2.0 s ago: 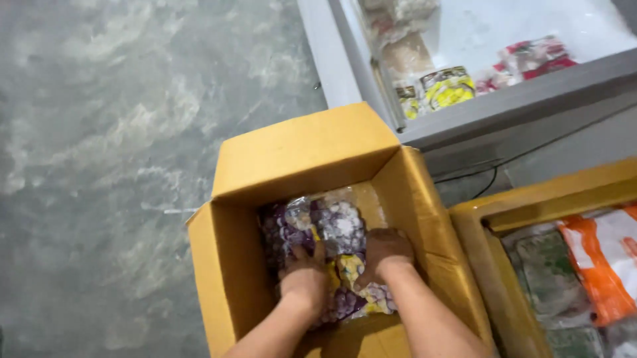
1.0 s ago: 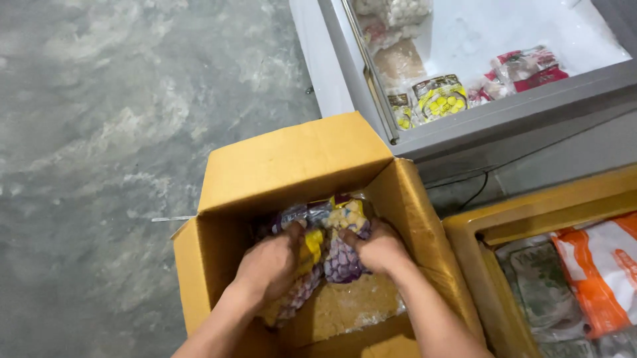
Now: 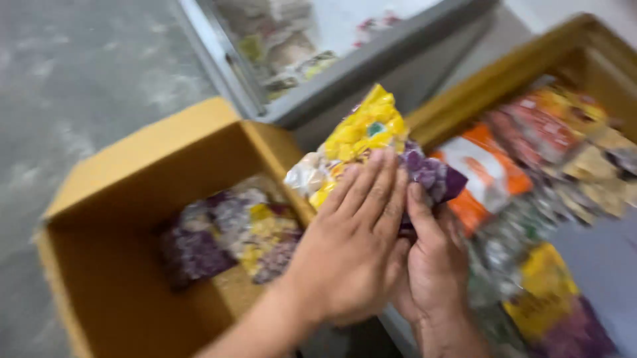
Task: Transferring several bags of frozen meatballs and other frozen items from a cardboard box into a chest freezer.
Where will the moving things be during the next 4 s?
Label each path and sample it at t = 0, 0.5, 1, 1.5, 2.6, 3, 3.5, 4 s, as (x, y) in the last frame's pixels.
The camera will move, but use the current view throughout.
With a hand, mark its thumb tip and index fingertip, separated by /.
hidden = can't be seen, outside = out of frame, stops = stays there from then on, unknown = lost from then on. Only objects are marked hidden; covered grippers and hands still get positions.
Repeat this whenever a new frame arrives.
purple and yellow meatball bag: (373, 159) (612, 323) outside outside outside outside stops
purple and yellow meatball bag: (269, 243) (269, 243) (269, 243) (269, 243) (269, 243) (269, 243) (269, 243) (286, 251)
left hand: (395, 235)/(381, 159) outside outside outside outside outside (439, 315)/(423, 305) (272, 259)/(257, 240)
right hand: (414, 180)/(399, 157) outside outside outside outside outside (460, 330)/(457, 310) (279, 239)/(277, 249)

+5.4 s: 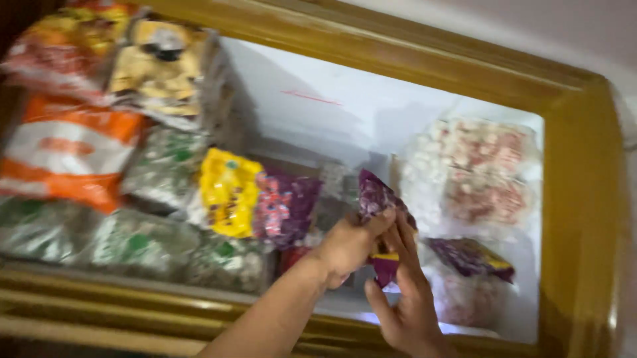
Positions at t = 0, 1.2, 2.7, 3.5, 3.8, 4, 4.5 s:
purple and yellow meatball bag: (383, 224) (483, 271) hidden hidden hidden (500, 292) (500, 292)
purple and yellow meatball bag: hidden hidden outside outside (149, 254) (281, 231) (406, 265)
purple and yellow meatball bag: hidden hidden outside outside (51, 202) (302, 194) (580, 292)
left hand: (385, 210)/(395, 236) (461, 285)/(461, 269) outside outside outside/(7, 260) (214, 211)/(215, 226) (426, 255)/(420, 241)
right hand: (376, 273)/(382, 230) (478, 276)/(494, 259) outside outside (50, 259)/(58, 225) (286, 231)/(289, 213) (554, 309)/(588, 297)

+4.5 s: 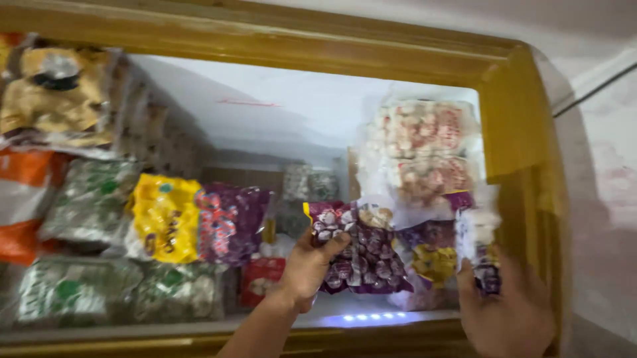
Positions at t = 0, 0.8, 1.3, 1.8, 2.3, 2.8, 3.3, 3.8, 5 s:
purple and yellow meatball bag: (356, 249) (345, 247) (356, 241) (358, 246) (356, 236) (427, 222) (461, 210) (459, 203) (480, 211)
purple and yellow meatball bag: (478, 244) (459, 233) (456, 222) (463, 231) (463, 266) (448, 280) (477, 294) stops
left hand: (345, 237)/(344, 224) (350, 244)/(327, 235) (358, 237)/(350, 234) (367, 252)/(354, 239) (363, 244)/(333, 231) (425, 231)/(410, 207) (474, 225)/(433, 191) (469, 224)/(434, 189) (439, 238)/(429, 203)
right hand: (465, 264)/(491, 247) (429, 260)/(460, 239) (439, 251)/(461, 231) (427, 255)/(467, 232) (430, 279)/(495, 263) (448, 262)/(469, 235) (478, 237)/(488, 215) (466, 236)/(482, 211) (469, 241)/(498, 218)

